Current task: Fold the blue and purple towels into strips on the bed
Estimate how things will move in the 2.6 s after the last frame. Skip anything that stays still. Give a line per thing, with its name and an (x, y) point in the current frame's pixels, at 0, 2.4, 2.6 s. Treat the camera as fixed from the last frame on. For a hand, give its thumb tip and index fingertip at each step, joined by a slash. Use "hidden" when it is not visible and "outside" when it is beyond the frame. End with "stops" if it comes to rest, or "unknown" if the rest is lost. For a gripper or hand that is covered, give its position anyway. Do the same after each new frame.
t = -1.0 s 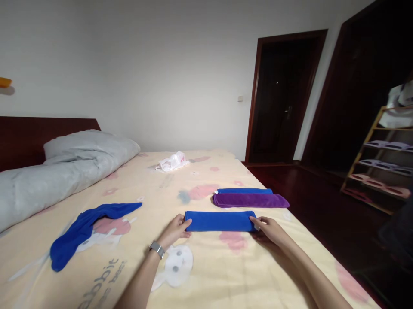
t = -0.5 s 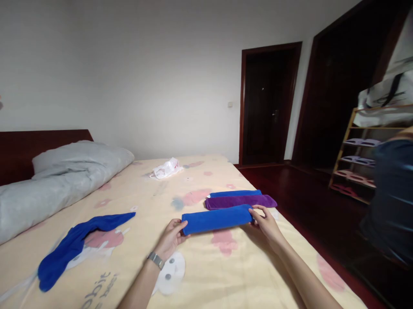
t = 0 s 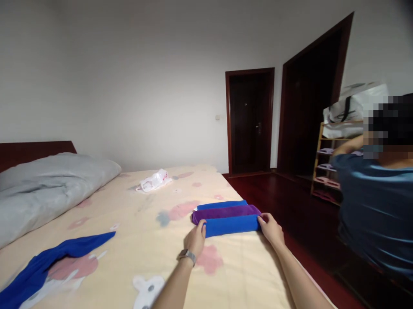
blue towel: (46, 260) (50, 272) hidden
left hand: (206, 223)/(207, 219) (52, 287)/(54, 275) unknown
right hand: (260, 214)/(260, 216) (248, 219)/(244, 220) outside

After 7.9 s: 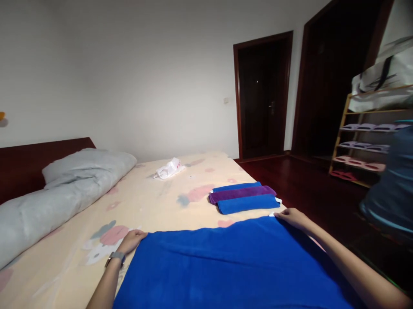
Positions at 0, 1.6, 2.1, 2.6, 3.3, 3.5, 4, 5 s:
blue towel: (223, 266) (223, 272) (171, 286) (169, 278) outside outside (201, 245) (193, 245)
left hand: (150, 231)/(147, 237) (292, 283)/(292, 282) outside outside outside (40, 275)/(43, 262) (173, 207)/(171, 210) (147, 206)/(147, 203)

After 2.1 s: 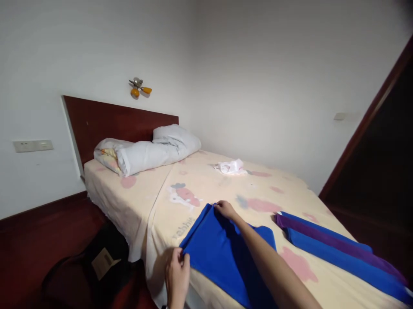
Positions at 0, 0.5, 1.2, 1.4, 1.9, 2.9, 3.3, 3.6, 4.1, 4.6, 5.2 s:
blue towel: (226, 255) (224, 247) (286, 267) outside (260, 247) (278, 242) (291, 238) (248, 239) (244, 249) (243, 249) (252, 253)
left hand: (185, 253)/(186, 254) (187, 243)/(188, 245) (209, 204)/(205, 199) (220, 189)/(214, 183) (243, 198)/(238, 200) (236, 185)/(233, 183) (235, 163)/(228, 160) (229, 190)/(226, 191) (225, 201)/(225, 201) (224, 198)/(224, 199) (201, 263)/(209, 256)
right hand: (212, 204)/(214, 207) (206, 201)/(209, 204) outside/(401, 211) outside (298, 224)/(293, 222) (344, 230)/(350, 226) (373, 222)/(379, 215) (289, 215)/(289, 216) (282, 226)/(279, 223) (287, 231)/(281, 226) outside

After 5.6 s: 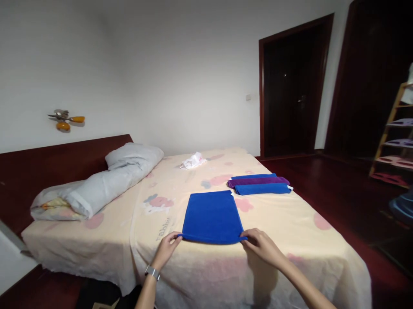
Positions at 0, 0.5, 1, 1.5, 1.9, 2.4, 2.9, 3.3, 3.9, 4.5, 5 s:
left hand: (181, 236)/(183, 235) (185, 229)/(184, 227) (182, 233)/(184, 231) (211, 250)/(212, 233) (184, 244)/(187, 233) (182, 235)/(185, 231) (185, 226)/(183, 220) (183, 227)/(186, 226) (210, 242)/(213, 227) (201, 234)/(202, 221) (206, 216)/(209, 208)
right hand: (245, 240)/(241, 238) (239, 226)/(240, 231) (244, 233)/(241, 229) (220, 250)/(214, 235) (241, 247)/(236, 234) (244, 234)/(238, 230) unknown

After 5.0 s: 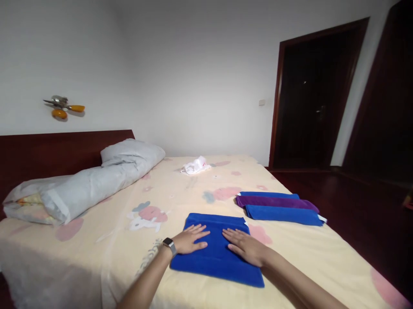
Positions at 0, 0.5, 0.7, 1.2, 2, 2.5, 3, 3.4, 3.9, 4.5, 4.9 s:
blue towel: (217, 249) (217, 249) (217, 249) (215, 243) (217, 236) (218, 236) (218, 238) (220, 242) (219, 239) (218, 238) (219, 233)
left hand: (206, 246)/(211, 233) (203, 225)/(205, 213) (195, 217)/(197, 210) (186, 270)/(194, 260) (185, 237)/(184, 234) (184, 239)/(181, 231) (183, 240)/(181, 234) (184, 242)/(187, 241) (210, 269)/(216, 250) (190, 249)/(196, 240) (190, 230)/(187, 218)
right hand: (228, 248)/(221, 234) (237, 228)/(232, 217) (240, 222)/(235, 213) (254, 282)/(242, 265) (247, 257)/(245, 247) (250, 252)/(250, 245) (253, 254)/(253, 248) (257, 256)/(258, 249) (228, 274)/(221, 252) (257, 260)/(249, 251) (254, 243)/(249, 238)

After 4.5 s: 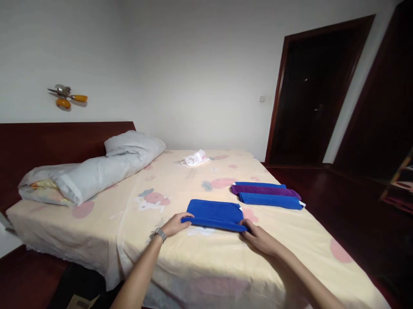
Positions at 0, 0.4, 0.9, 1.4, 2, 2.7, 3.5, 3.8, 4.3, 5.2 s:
blue towel: (214, 215) (215, 213) (216, 212) (215, 214) (215, 213) (215, 210) (215, 207) (215, 206) (215, 203) (220, 209)
left hand: (191, 223)/(195, 217) (190, 210)/(188, 201) (189, 208)/(186, 200) (188, 211)/(189, 207) (205, 222)/(210, 213) (193, 217)/(201, 209) (195, 201)/(194, 201) (194, 199)/(194, 195) (194, 204)/(198, 198) (197, 209)/(197, 203)
right hand: (245, 231)/(238, 226) (243, 219)/(240, 217) (245, 217)/(243, 217) (242, 220)/(241, 220) (230, 225)/(225, 216) (240, 220)/(231, 214) (237, 206)/(236, 201) (238, 205)/(235, 202) (240, 206)/(236, 200) (244, 207)/(250, 213)

